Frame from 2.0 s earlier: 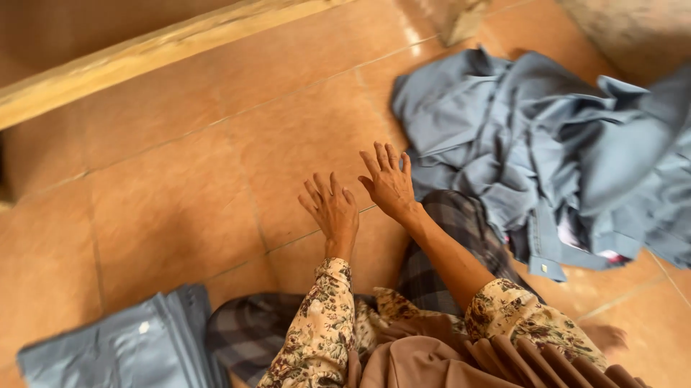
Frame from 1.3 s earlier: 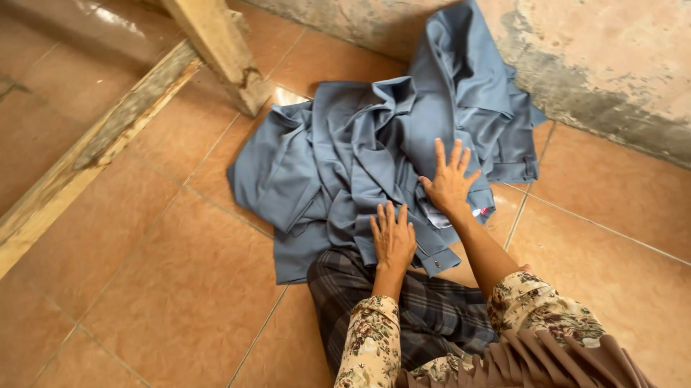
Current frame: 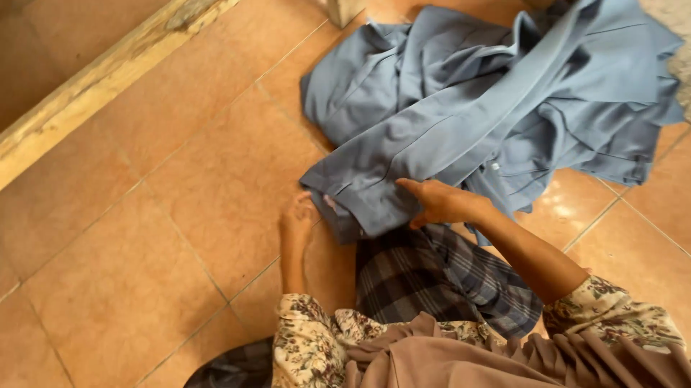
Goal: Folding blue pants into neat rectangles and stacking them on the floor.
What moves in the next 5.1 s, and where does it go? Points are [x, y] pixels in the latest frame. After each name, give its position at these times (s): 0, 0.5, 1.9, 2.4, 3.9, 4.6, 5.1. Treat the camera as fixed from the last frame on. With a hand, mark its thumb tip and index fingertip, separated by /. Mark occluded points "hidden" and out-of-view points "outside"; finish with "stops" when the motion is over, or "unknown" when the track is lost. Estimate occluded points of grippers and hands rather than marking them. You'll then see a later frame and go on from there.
blue pants: [453, 135] [470, 133] [368, 197] [331, 210] [237, 276] [220, 279] [237, 280]
left hand: [310, 209]/[310, 195] [320, 240]/[326, 254] [173, 303]/[169, 313] [201, 317]/[221, 320] [209, 311]/[224, 311] outside [186, 336]/[178, 349]
right hand: [418, 223]/[403, 178] [387, 159]/[387, 149] [341, 239]/[325, 233] [309, 258]/[305, 249] [318, 261]/[303, 252] [311, 213]/[315, 218] [346, 216]/[347, 197]

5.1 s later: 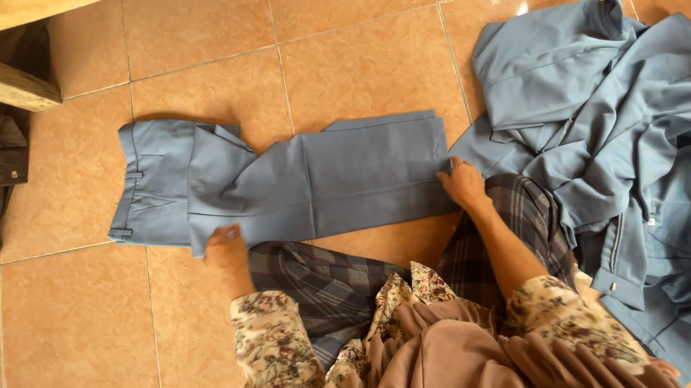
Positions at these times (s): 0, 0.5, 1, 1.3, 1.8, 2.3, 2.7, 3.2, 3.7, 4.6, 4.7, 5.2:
blue pants: [292, 185] [289, 185] [280, 186] [285, 170] [282, 183] [300, 183] [318, 180] [340, 178] [270, 192] [271, 183] [272, 183] [273, 177]
left hand: [250, 207]/[239, 214] [331, 216]/[320, 197] [313, 201]/[292, 189] [291, 192]/[262, 182] [307, 202]/[283, 178] [302, 186]/[281, 170] [317, 189]/[302, 172] [426, 232]/[394, 194] [435, 258]/[423, 245] [287, 209]/[278, 201] [285, 212]/[276, 203] [281, 206]/[270, 198]
right hand: [443, 176]/[453, 159] [445, 180]/[455, 165] [390, 148]/[396, 133] [434, 133]/[435, 124] [425, 171]/[450, 157] [467, 141]/[461, 119] [510, 146]/[517, 139] [539, 124]/[537, 97] [310, 175]/[321, 134] [412, 197]/[416, 184] [410, 198]/[415, 186] [411, 183]/[418, 183]

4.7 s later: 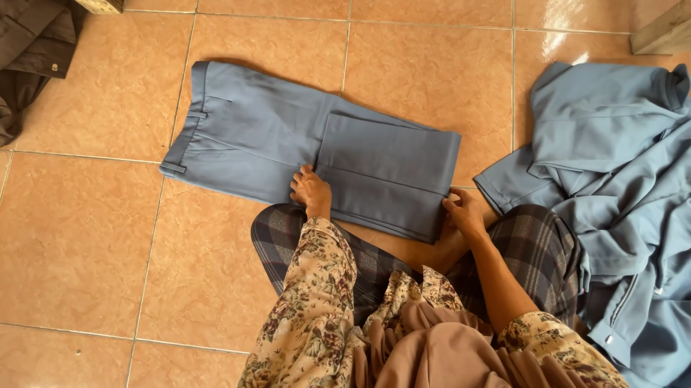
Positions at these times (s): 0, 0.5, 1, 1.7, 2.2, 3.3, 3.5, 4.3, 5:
blue pants: [313, 149] [318, 143] [317, 144] [438, 164] [403, 165] [371, 162] [335, 166] [389, 143] [391, 140]
left hand: [316, 182]/[310, 170] [314, 174]/[307, 163] [318, 181]/[316, 165] [472, 244]/[464, 218] [440, 259]/[434, 249] [340, 181]/[318, 167] [350, 148]/[308, 129] [314, 177]/[316, 168] [312, 171]/[301, 174]
right hand: [443, 201]/[450, 192] [450, 187]/[456, 189] [441, 196]/[448, 197] [504, 145]/[521, 144] [392, 213]/[395, 182] [408, 224]/[399, 188] [406, 208]/[402, 205] [450, 198]/[452, 190] [453, 195]/[454, 198]

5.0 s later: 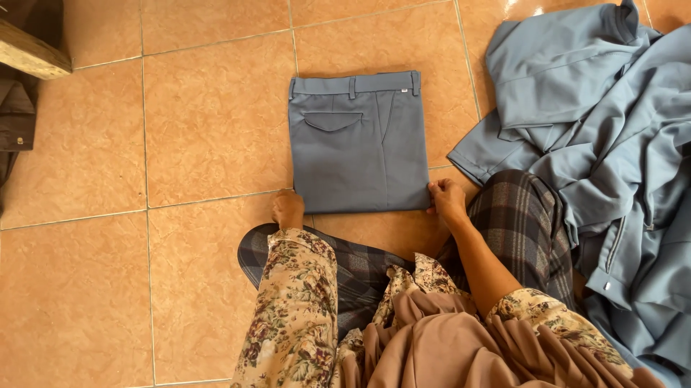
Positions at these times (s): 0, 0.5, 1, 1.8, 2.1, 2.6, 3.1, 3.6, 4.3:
blue pants: [358, 143] [360, 149] [368, 185] [111, 300] [187, 293] [189, 293] [183, 293] stops
blue pants: [551, 73] [551, 73] [551, 73] [551, 73] [551, 73] [551, 73] [551, 73] [551, 73] [579, 97]
left hand: [291, 191]/[281, 196] [384, 202]/[383, 215] [381, 222]/[363, 214] [135, 359]/[97, 365] [226, 339]/[208, 354] [222, 343]/[199, 359] [212, 252]/[190, 247] [302, 171]/[276, 162] [500, 164]/[502, 126]
right hand: [430, 184]/[432, 186] [402, 200]/[410, 203] [426, 151]/[428, 153] [173, 191]/[185, 164] [227, 236]/[241, 214] [234, 234]/[242, 208] [251, 218]/[235, 192] [326, 162]/[326, 131] [536, 147]/[554, 129]

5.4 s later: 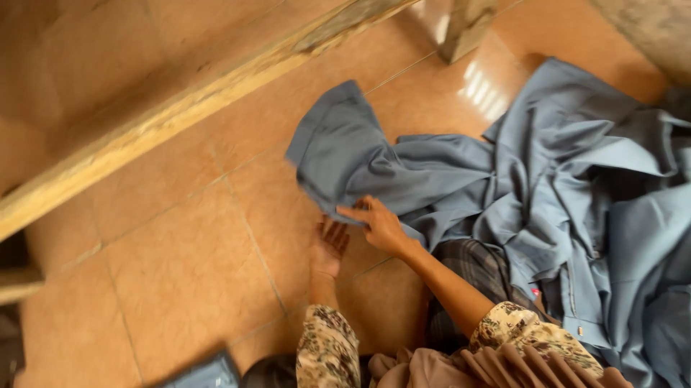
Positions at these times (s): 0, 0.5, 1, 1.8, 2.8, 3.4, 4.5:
blue pants: [421, 178] [378, 209] [385, 211] [377, 220] [351, 231] [351, 236] [291, 247]
left hand: [321, 222]/[327, 216] [304, 258]/[307, 251] [326, 260]/[314, 255] [334, 274]/[321, 259] [274, 251]/[272, 258] [285, 273]/[272, 272] [186, 314]/[185, 327]
right hand: [372, 228]/[344, 210] [319, 265]/[305, 239] [313, 239]/[313, 220] [341, 185]/[339, 184] [334, 191]/[335, 187] [305, 231]/[305, 224] [331, 273]/[330, 275]

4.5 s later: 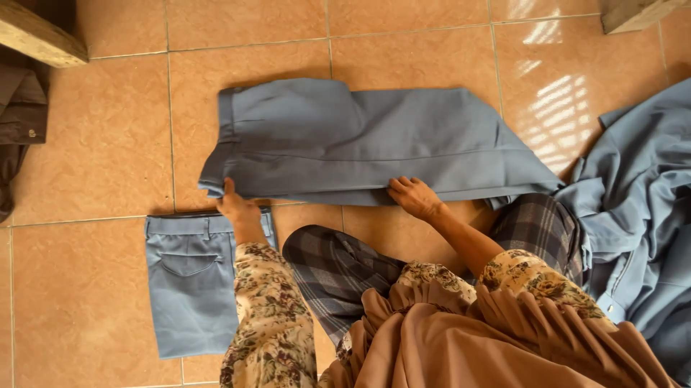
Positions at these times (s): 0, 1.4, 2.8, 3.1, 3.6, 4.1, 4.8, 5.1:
blue pants: [373, 145] [370, 147] [328, 170] [325, 172] [327, 167] [329, 169] [413, 169] [366, 172]
left hand: [226, 175]/[217, 187] [321, 161]/[325, 176] [195, 218]/[176, 212] [281, 193]/[272, 185] [331, 214]/[332, 210] [335, 217]/[336, 213] [448, 240]/[459, 207] [468, 253]/[466, 239]
right hand: [391, 188]/[389, 191] [446, 173]/[449, 181] [452, 198]/[446, 196] [462, 170]/[472, 159] [442, 177]/[458, 174] [445, 174]/[457, 169] [602, 162]/[595, 143] [442, 159]/[457, 135]

